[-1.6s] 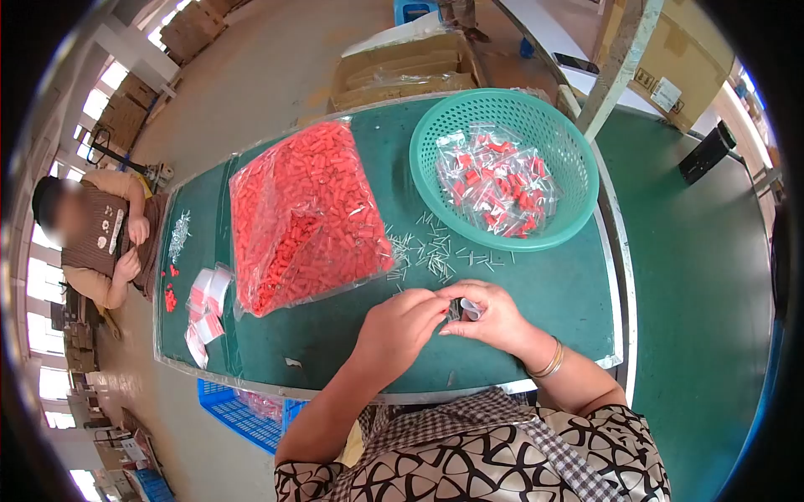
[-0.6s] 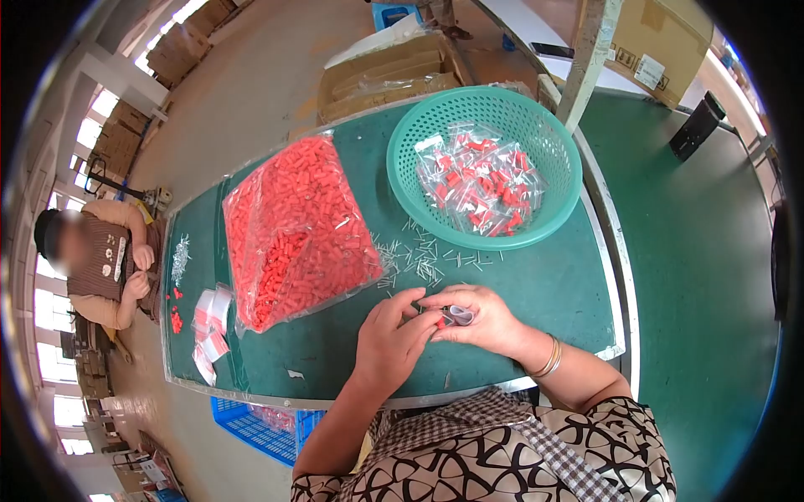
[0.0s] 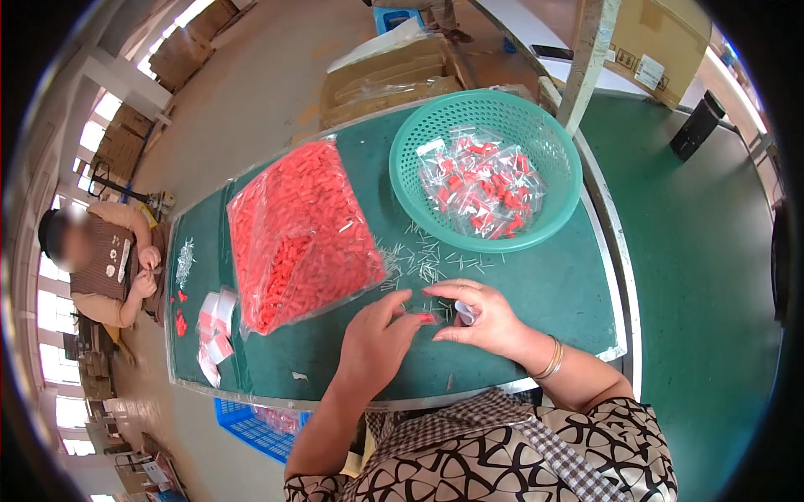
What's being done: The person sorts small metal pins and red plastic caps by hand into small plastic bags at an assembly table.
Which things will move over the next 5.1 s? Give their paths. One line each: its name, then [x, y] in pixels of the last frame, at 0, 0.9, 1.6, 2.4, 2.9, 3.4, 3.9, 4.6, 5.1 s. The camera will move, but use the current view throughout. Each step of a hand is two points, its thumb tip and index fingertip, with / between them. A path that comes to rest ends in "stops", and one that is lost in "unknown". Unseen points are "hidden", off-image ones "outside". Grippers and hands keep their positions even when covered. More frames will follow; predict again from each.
bundle of empty small plastic bags: [465, 312] [466, 315] [482, 295] [472, 297] [467, 300] [460, 299] [467, 291] [465, 304] hidden
small clear zip bag: [445, 312] [430, 321] [434, 296] hidden hidden hidden hidden hidden hidden
small clear zip bag: hidden hidden hidden hidden hidden hidden [449, 303] [451, 308] [403, 294]
few red plastic caps: [426, 319] [430, 326] [427, 298] hidden hidden hidden hidden hidden hidden
left hand: [412, 327]/[415, 318] [410, 324]/[409, 320] [411, 285]/[409, 282] [458, 306]/[455, 301] [449, 306]/[442, 289] [448, 306]/[445, 302] [441, 308]/[436, 303] [443, 315]/[434, 317] [380, 307]/[378, 311]
right hand: [438, 337]/[430, 297] [443, 321]/[443, 319] [455, 294]/[444, 291] [462, 280]/[439, 266] [460, 285]/[445, 264] [454, 291]/[439, 266] [463, 272]/[449, 254] [452, 291]/[441, 269] [457, 285]/[446, 285]

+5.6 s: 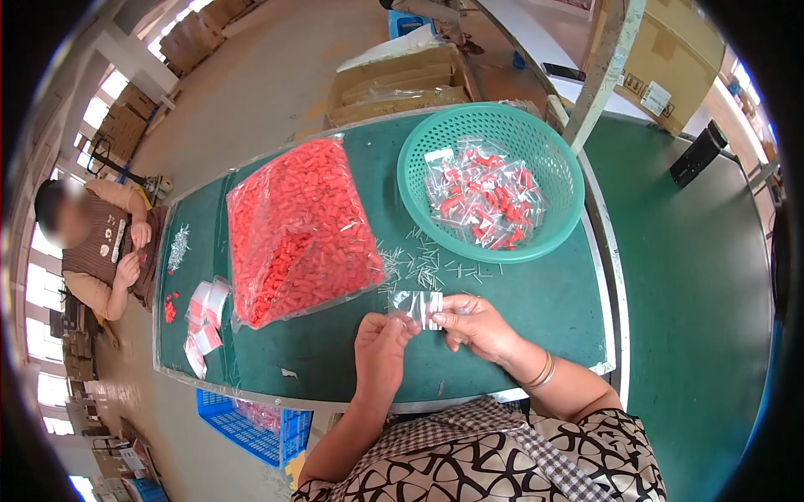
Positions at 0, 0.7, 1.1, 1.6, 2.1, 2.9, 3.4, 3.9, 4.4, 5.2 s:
bundle of empty small plastic bags: hidden [456, 322] [459, 321] [461, 320] [455, 326] [447, 339] [457, 331] [467, 326] stops
small clear zip bag: [417, 309] [427, 326] [425, 326] [422, 317] [427, 312] [430, 331] [436, 328] [446, 322] stops
left hand: [394, 322]/[392, 325] [419, 330]/[422, 324] [412, 325]/[414, 321] [409, 321]/[403, 314] [407, 326]/[405, 326] [420, 330]/[410, 293] [403, 297]/[404, 282] [417, 279]/[417, 276] [408, 300]/[408, 298] [288, 262]/[285, 253]
right hand: [440, 313]/[427, 311] [431, 326]/[435, 329] [434, 318]/[432, 327] [436, 326]/[437, 323] [437, 325]/[448, 324] [431, 355]/[422, 315] [431, 349]/[428, 312] [441, 346]/[440, 310] [439, 345]/[437, 310] [437, 348]/[434, 313]

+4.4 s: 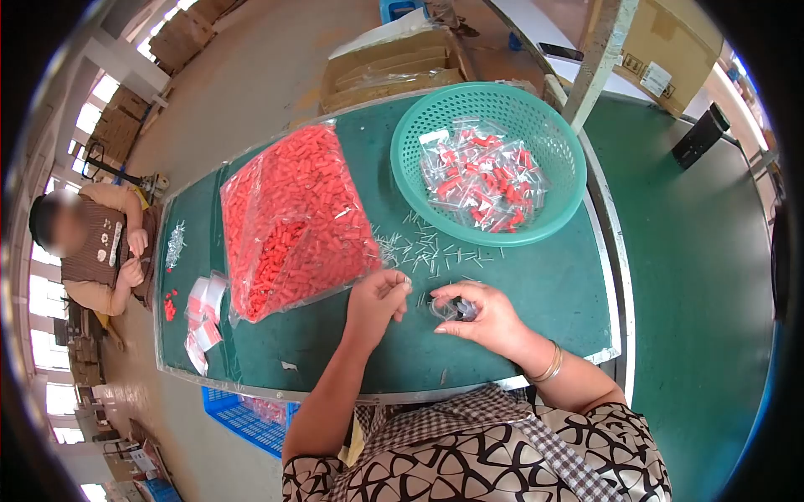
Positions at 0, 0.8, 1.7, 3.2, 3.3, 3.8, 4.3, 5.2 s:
bundle of empty small plastic bags: [465, 309] [464, 315] [460, 316] [463, 315] [469, 307] [470, 310] [467, 307] [482, 296]
left hand: [407, 287]/[407, 285] [282, 253]/[279, 244] [288, 224]/[291, 217] [433, 323]/[431, 314] [426, 322]/[425, 312] [428, 317]/[426, 312] [420, 318]/[417, 315] [446, 275]/[445, 255]
right hand: [440, 333]/[436, 297] [437, 337]/[433, 300] [436, 338]/[432, 305] [440, 327]/[436, 296] [441, 319]/[438, 300] [445, 314]/[443, 310] [446, 313]/[446, 309] [484, 264]/[460, 253]

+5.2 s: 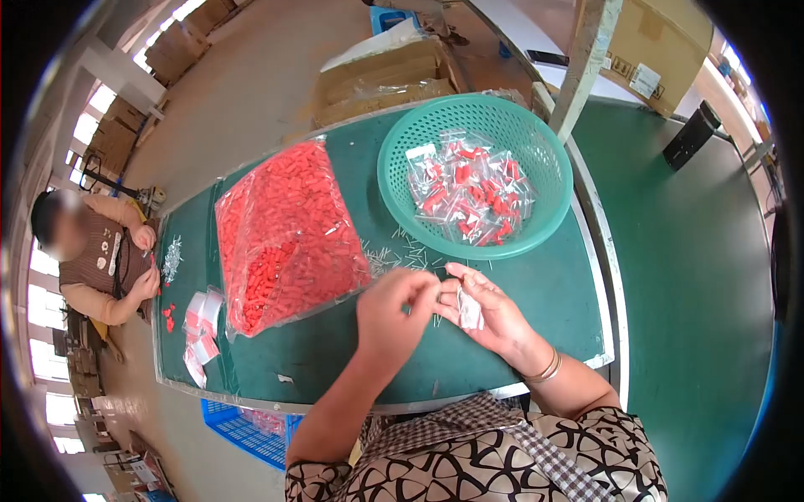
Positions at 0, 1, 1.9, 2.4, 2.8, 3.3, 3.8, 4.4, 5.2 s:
bundle of empty small plastic bags: [469, 309] [464, 304] [456, 313] [462, 309] [468, 306] [463, 310] [458, 314] [455, 326] [453, 324]
small clear zip bag: hidden hidden [442, 317] [407, 298] [411, 305] [430, 322] [422, 323] [419, 310] [424, 308]
left hand: [431, 289]/[429, 270] [450, 331]/[447, 318] [432, 315]/[431, 313] [387, 311]/[387, 306] [396, 318]/[395, 313] [422, 325]/[422, 316] [407, 318]/[407, 311] [424, 324]/[418, 319] [411, 319]/[409, 318]
right hand: [470, 277]/[447, 267] [460, 288]/[449, 257] [447, 299]/[431, 280] [462, 283]/[453, 302] [439, 296]/[433, 290] [433, 321]/[440, 326] [432, 318]/[430, 323] [434, 325]/[437, 324] [438, 325]/[447, 324]

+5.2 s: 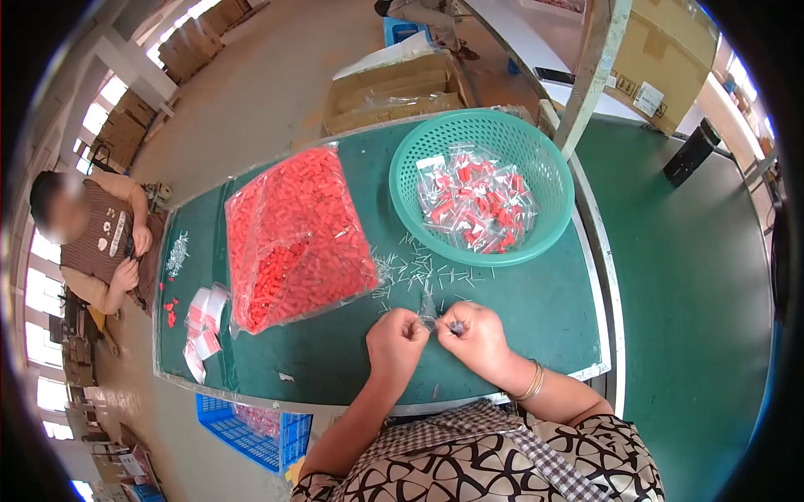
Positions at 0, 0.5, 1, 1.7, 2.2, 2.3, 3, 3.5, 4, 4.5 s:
bundle of empty small plastic bags: [456, 328] [459, 330] [444, 338] [454, 333] [457, 328] [457, 326] [458, 325] [462, 319] [461, 321] [458, 326]
small clear zip bag: [428, 311] [429, 313] [425, 329] [437, 330] [439, 326] [439, 323] [438, 321] [441, 316] [444, 321] [439, 325]
left hand: [415, 322]/[413, 321] [421, 321]/[412, 293] [427, 332]/[418, 293] [410, 288]/[412, 282] [407, 287]/[408, 285] [407, 291]/[409, 288] [404, 291]/[400, 291] [408, 294]/[406, 290] [432, 325]/[438, 307] [280, 260]/[275, 248]
right hand: [442, 328]/[450, 327] [440, 333]/[446, 324] [430, 353]/[420, 319] [431, 353]/[430, 320] [433, 345]/[433, 317] [433, 343]/[433, 314] [433, 342]/[434, 314] [437, 337]/[439, 308] [436, 337]/[437, 309] [435, 347]/[434, 316]

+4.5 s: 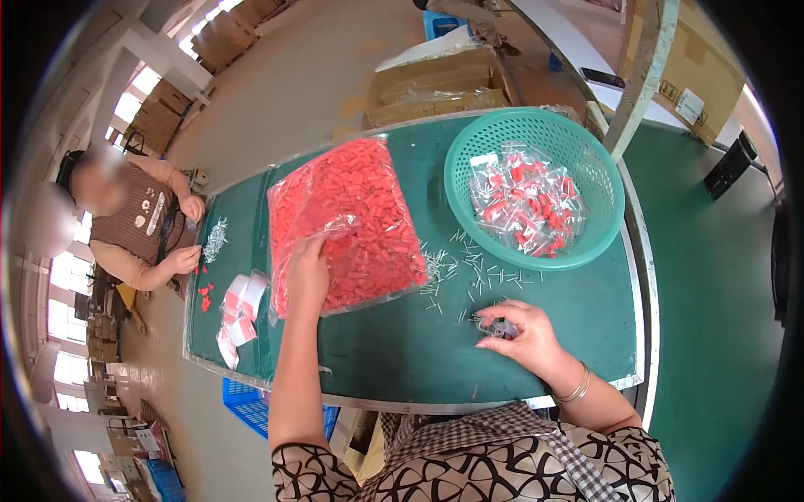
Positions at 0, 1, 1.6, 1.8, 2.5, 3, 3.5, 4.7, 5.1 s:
bundle of empty small plastic bags: [506, 329] [503, 330] [504, 333] [507, 331] [519, 320] [511, 327] [518, 318] stops
left hand: [326, 251]/[322, 239] [381, 287]/[379, 280] [474, 336]/[474, 327] [482, 338]/[480, 327] [471, 334]/[473, 326] [475, 330]/[474, 324] [464, 330]/[462, 327] [487, 310]/[487, 314] [475, 312]/[471, 308]
right hand: [482, 348]/[483, 317] [478, 347]/[480, 316] [478, 349]/[478, 319] [481, 347]/[481, 317] [494, 322]/[491, 320] [490, 328]/[490, 325] [496, 318]/[495, 322] [511, 304]/[494, 282] [507, 303]/[494, 286]

